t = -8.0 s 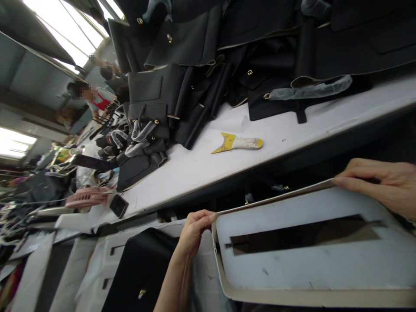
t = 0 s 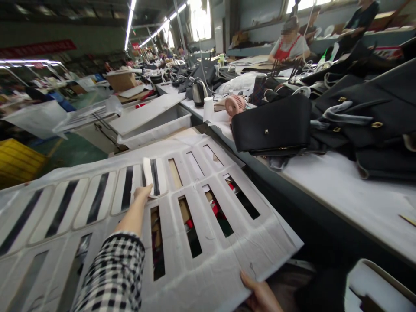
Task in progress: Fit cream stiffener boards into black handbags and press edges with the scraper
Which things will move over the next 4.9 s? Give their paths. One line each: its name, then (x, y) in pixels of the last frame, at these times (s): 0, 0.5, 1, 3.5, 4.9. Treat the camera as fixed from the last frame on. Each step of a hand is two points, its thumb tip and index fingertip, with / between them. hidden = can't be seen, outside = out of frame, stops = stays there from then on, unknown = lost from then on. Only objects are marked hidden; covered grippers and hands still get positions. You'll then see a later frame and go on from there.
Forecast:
cream stiffener board with black stripe: (155, 177) (158, 159) (165, 117) hidden outside

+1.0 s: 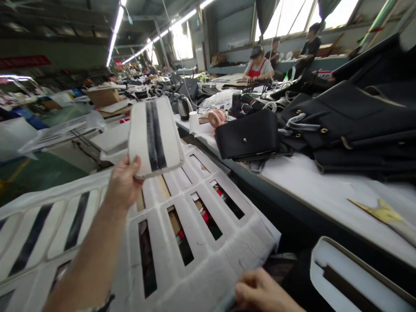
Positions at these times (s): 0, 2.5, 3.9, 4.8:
black handbag with cream rim and white slotted form inside: (358, 282) hidden hidden outside
cream stiffener board with black stripe: (155, 136) outside outside outside

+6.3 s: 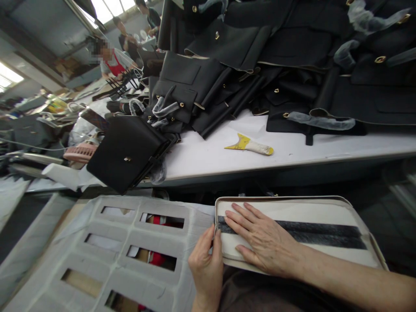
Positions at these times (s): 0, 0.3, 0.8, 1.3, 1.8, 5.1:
black handbag with cream rim and white slotted form inside: (294, 239) (294, 240) (297, 239) (298, 239) (290, 236) (279, 225)
cream stiffener board with black stripe: (291, 232) (292, 233) (293, 232) (295, 232) (288, 228) (279, 225)
left hand: (219, 236)/(217, 226) (218, 235)/(220, 225) (224, 236)/(222, 224) (220, 222)/(216, 228) (224, 217)/(213, 221) (366, 258)/(379, 246)
right hand: (239, 248)/(224, 221) (239, 247)/(224, 221) (239, 247)/(224, 221) (240, 247)/(224, 221) (237, 247)/(225, 217) (375, 213)/(329, 213)

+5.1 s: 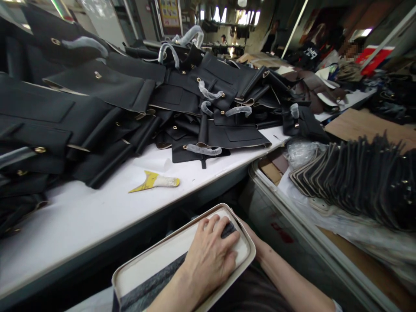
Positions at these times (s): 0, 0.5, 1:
black handbag with cream rim and white slotted form inside: (184, 264) (177, 268) (175, 263)
right hand: (236, 212)/(220, 223) (238, 229)/(234, 219) (240, 234)/(235, 222)

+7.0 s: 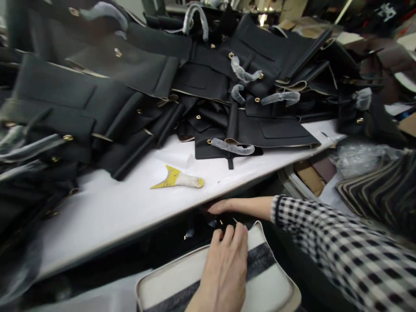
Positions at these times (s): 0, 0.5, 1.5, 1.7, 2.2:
black handbag with cream rim and white slotted form inside: (218, 273) (220, 304) (211, 311) outside outside
cream stiffener board with black stripe: (214, 283) (216, 291) (211, 297) (209, 299) (203, 303)
left hand: (242, 262)/(246, 229) (190, 265)/(195, 252) (169, 276)/(171, 266) (167, 278)/(169, 267) (155, 290)/(162, 274)
right hand: (201, 210)/(206, 219) (197, 217)/(206, 234) (185, 241)/(195, 247) (179, 248)/(185, 250) (163, 258)/(171, 255)

